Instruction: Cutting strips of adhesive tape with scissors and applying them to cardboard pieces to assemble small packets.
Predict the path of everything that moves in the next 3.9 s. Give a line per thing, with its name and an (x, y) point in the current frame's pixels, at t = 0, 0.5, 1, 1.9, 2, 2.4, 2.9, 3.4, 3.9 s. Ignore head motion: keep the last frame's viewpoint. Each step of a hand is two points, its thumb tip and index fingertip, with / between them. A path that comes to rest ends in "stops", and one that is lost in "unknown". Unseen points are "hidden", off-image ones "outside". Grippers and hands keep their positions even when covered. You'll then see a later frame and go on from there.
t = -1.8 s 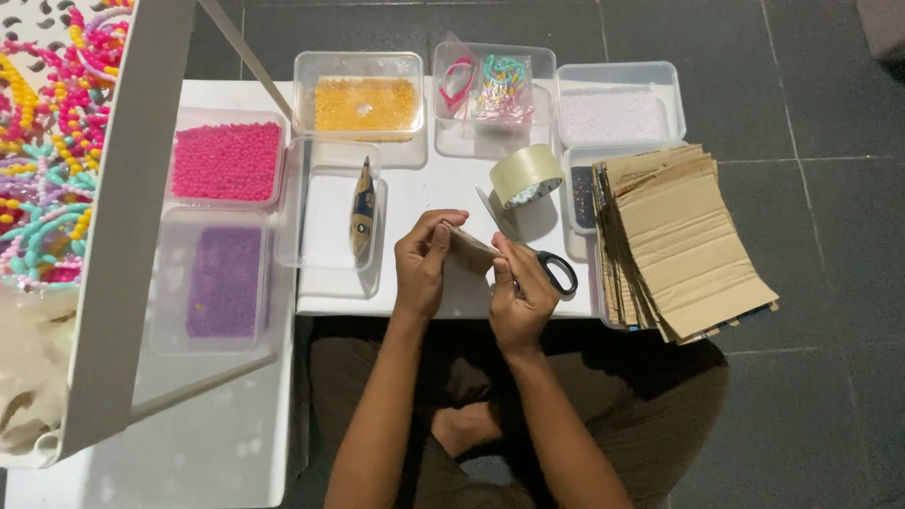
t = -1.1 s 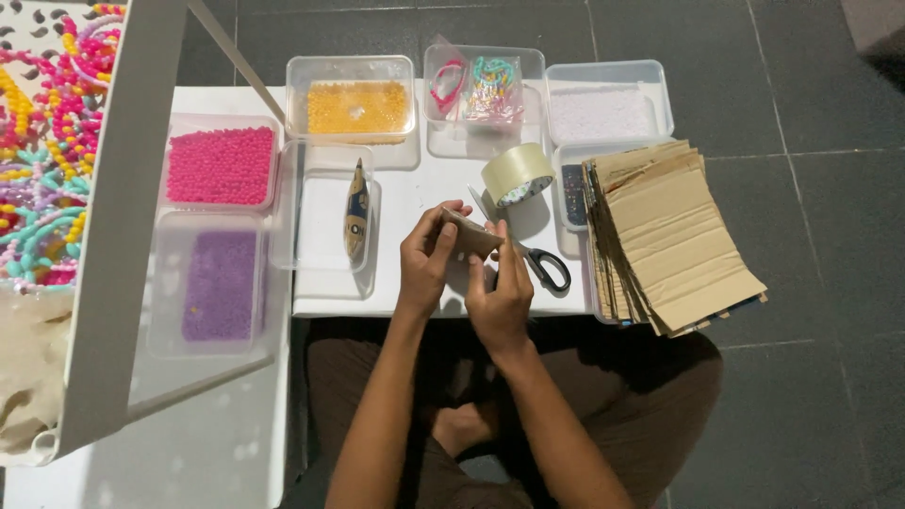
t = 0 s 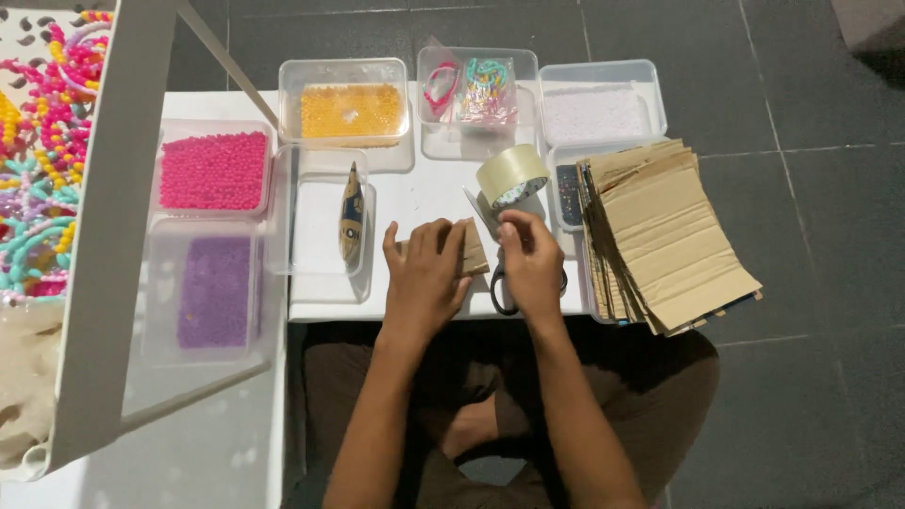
folded cardboard packet: (444, 250) (425, 255) stops
roll of clear tape: (512, 177) (513, 168) (502, 199) (502, 213) (501, 213) (495, 216) (497, 219) (503, 221) (512, 215)
left hand: (465, 282)/(463, 223) (476, 260)/(455, 202) (461, 232)/(445, 207) (463, 235)/(461, 234) (460, 235)/(463, 234) (456, 238)/(468, 245) (453, 236)/(459, 247) (459, 240)/(463, 250) (461, 232)/(452, 222)
right hand: (504, 228)/(500, 217) (520, 204)/(528, 156) (513, 262)/(530, 199) (504, 279)/(508, 231) (497, 284)/(498, 237) (487, 286)/(484, 244) (499, 286)/(512, 227) (542, 276)/(536, 220) (516, 275)/(533, 222)

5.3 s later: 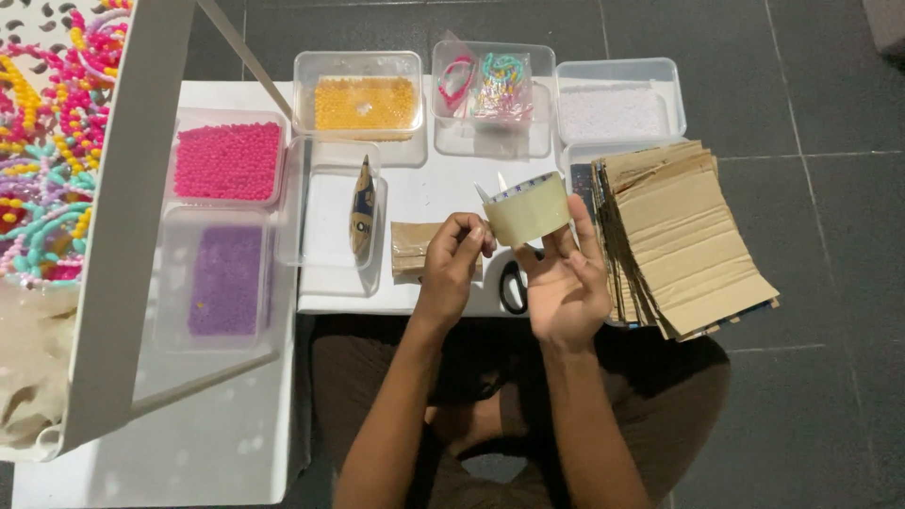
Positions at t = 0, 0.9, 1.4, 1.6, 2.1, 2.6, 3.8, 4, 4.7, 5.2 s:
roll of clear tape: (527, 209) (532, 208) (529, 200) (518, 194) (492, 187) (488, 174) (507, 179) stops
black-handled scissors: (515, 247) (515, 247) (515, 247) (515, 247) (525, 244) (547, 232) (490, 250) (492, 249) (495, 250) (509, 248)
left hand: (479, 228)/(483, 236) (467, 228)/(471, 235) (463, 218)/(465, 227) (456, 214)/(458, 222) (444, 203)/(448, 210) (433, 190)/(439, 198) (442, 192)/(445, 199) (449, 194)/(451, 201) (445, 196)/(447, 202) (447, 214)/(449, 225)
right hand: (573, 257)/(573, 198) (616, 238)/(580, 195) (606, 227)/(574, 189) (574, 227)/(569, 186) (517, 286)/(531, 234) (520, 264)/(562, 216) (504, 267)/(477, 258) (507, 264)/(480, 256) (487, 276)/(489, 255) (511, 280)/(523, 253)

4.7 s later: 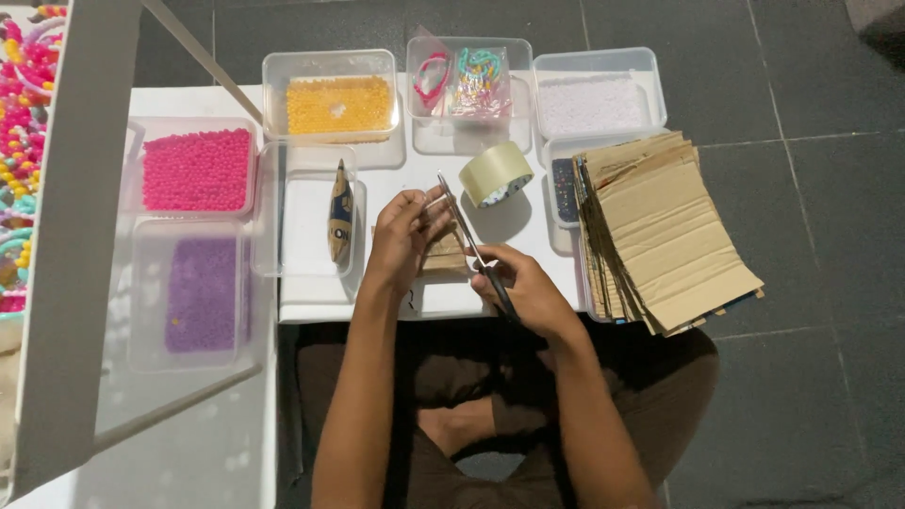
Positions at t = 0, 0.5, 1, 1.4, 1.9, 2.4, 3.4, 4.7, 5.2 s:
folded cardboard packet: (421, 247) (421, 247) (421, 247) (421, 247) (421, 247) (417, 253) (453, 277) stops
strip of clear tape: (437, 209) (418, 215) (434, 225) (445, 229) (487, 233) (496, 241) (482, 260) (488, 257) (489, 262)
left hand: (422, 198)/(425, 204) (425, 217)/(427, 228) (440, 230)/(441, 230) (449, 231)/(448, 235) (444, 232)/(452, 215) (450, 254)/(449, 227) (468, 293)/(465, 253) (477, 294)/(481, 245) (478, 293)/(479, 265)
right hand: (467, 279)/(470, 256) (493, 281)/(504, 253) (461, 265)/(462, 243) (458, 259)/(452, 235) (473, 238)/(489, 229) (500, 243)/(505, 241) (481, 275)/(497, 274) (486, 271)/(501, 270) (480, 281)/(499, 268)

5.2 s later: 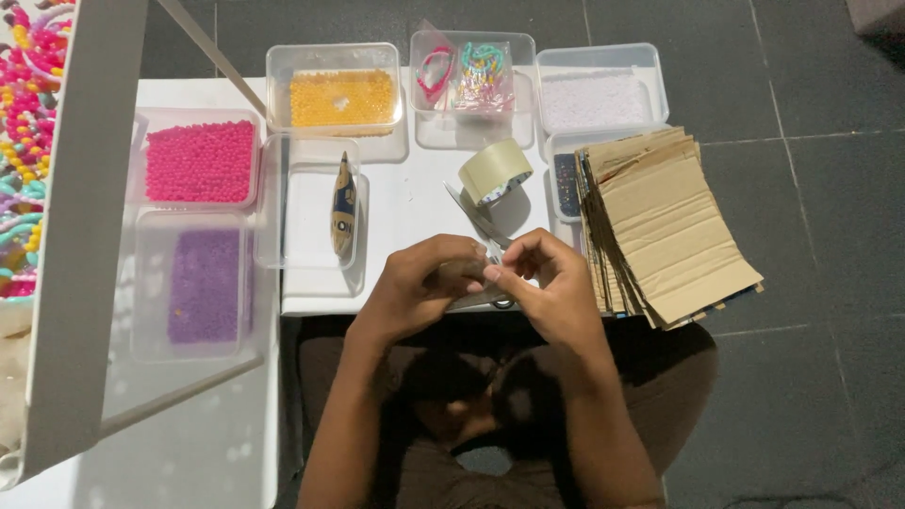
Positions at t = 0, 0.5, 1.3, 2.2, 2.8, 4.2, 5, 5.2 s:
folded cardboard packet: (462, 271) (463, 270) (470, 274) (478, 280) (483, 285) (479, 265) (471, 278) (468, 275)
left hand: (481, 287)/(482, 259) (478, 283)/(463, 246) (463, 249)/(461, 248) (477, 252)/(472, 249) (492, 276)/(479, 251) (471, 258)/(469, 244) (475, 260)/(476, 256) (470, 250)/(467, 249)
right hand: (483, 275)/(502, 263) (477, 278)/(511, 245) (476, 284)/(503, 246) (484, 253)/(497, 249) (496, 260)/(495, 269) (480, 276)/(485, 249) (481, 273)/(490, 255) (475, 266)/(487, 256)

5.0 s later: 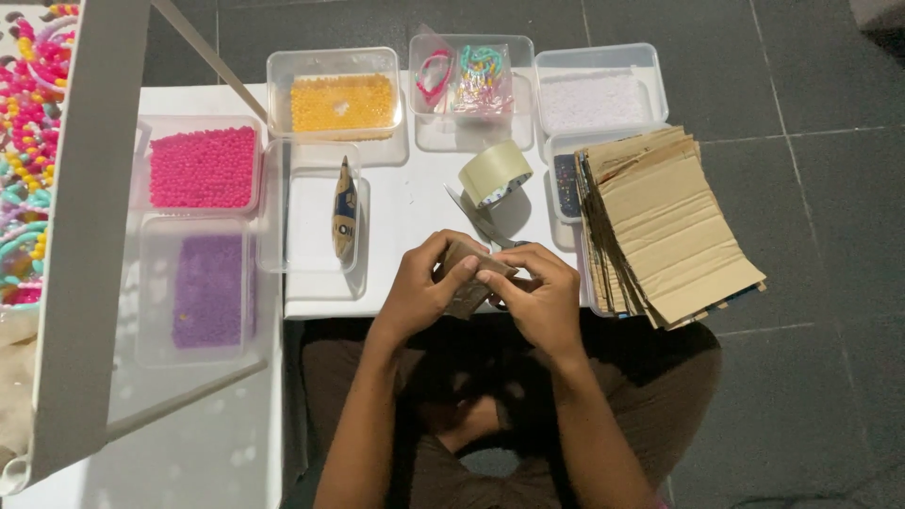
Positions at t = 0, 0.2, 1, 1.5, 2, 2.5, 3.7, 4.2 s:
folded cardboard packet: (472, 277) (471, 276) (418, 256) stops
roll of clear tape: (495, 173) (495, 173) (497, 170) (505, 191) (509, 200) stops
left hand: (477, 260)/(477, 256) (472, 250)/(469, 249) (459, 210)/(447, 185) (470, 207)/(460, 202) (464, 213)/(465, 215) (465, 219)/(467, 222) (459, 226)/(462, 230) (455, 225)/(457, 230)
right hand: (482, 273)/(492, 255) (477, 266)/(489, 256) (533, 183)/(519, 156) (520, 238)/(512, 200) (511, 249)/(512, 212) (507, 255)/(513, 213) (562, 246)/(532, 214) (607, 236)/(544, 208)

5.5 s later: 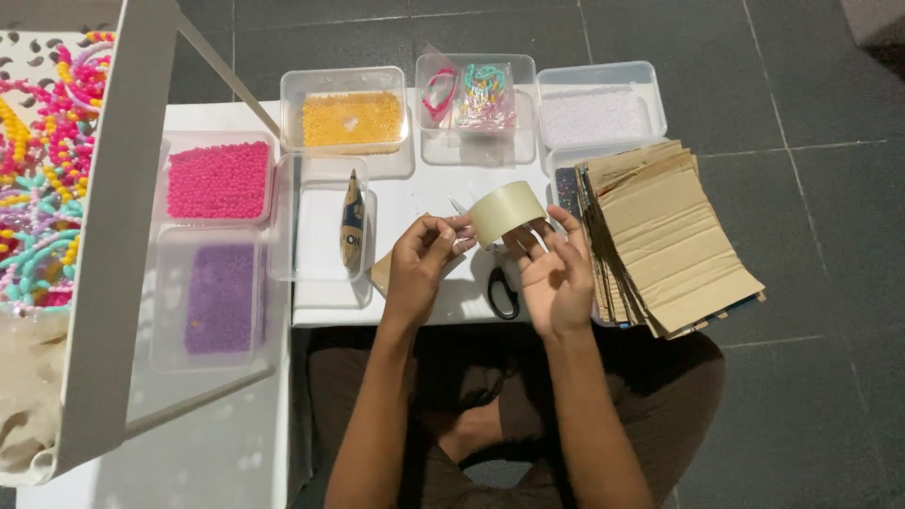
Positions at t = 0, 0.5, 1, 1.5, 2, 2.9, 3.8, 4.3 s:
roll of clear tape: (508, 213) (475, 185) (455, 167) (460, 162) (475, 171) (500, 188) stops
black-handled scissors: (498, 253) (501, 250) (494, 258) (496, 288) (483, 276) (496, 258) stops
left hand: (451, 230)/(454, 237) (417, 205)/(420, 210) (402, 200)/(408, 206) (396, 193)/(403, 198) (410, 193)/(416, 202) (440, 203)/(444, 209) (445, 207)/(453, 209) (437, 205)/(446, 212)
right hand: (557, 237)/(554, 209) (499, 288)/(509, 251) (506, 295)/(510, 242) (495, 338)/(479, 278) (502, 314)/(477, 289) (511, 284)/(485, 265) (517, 272)/(489, 266) (485, 294)/(492, 261)

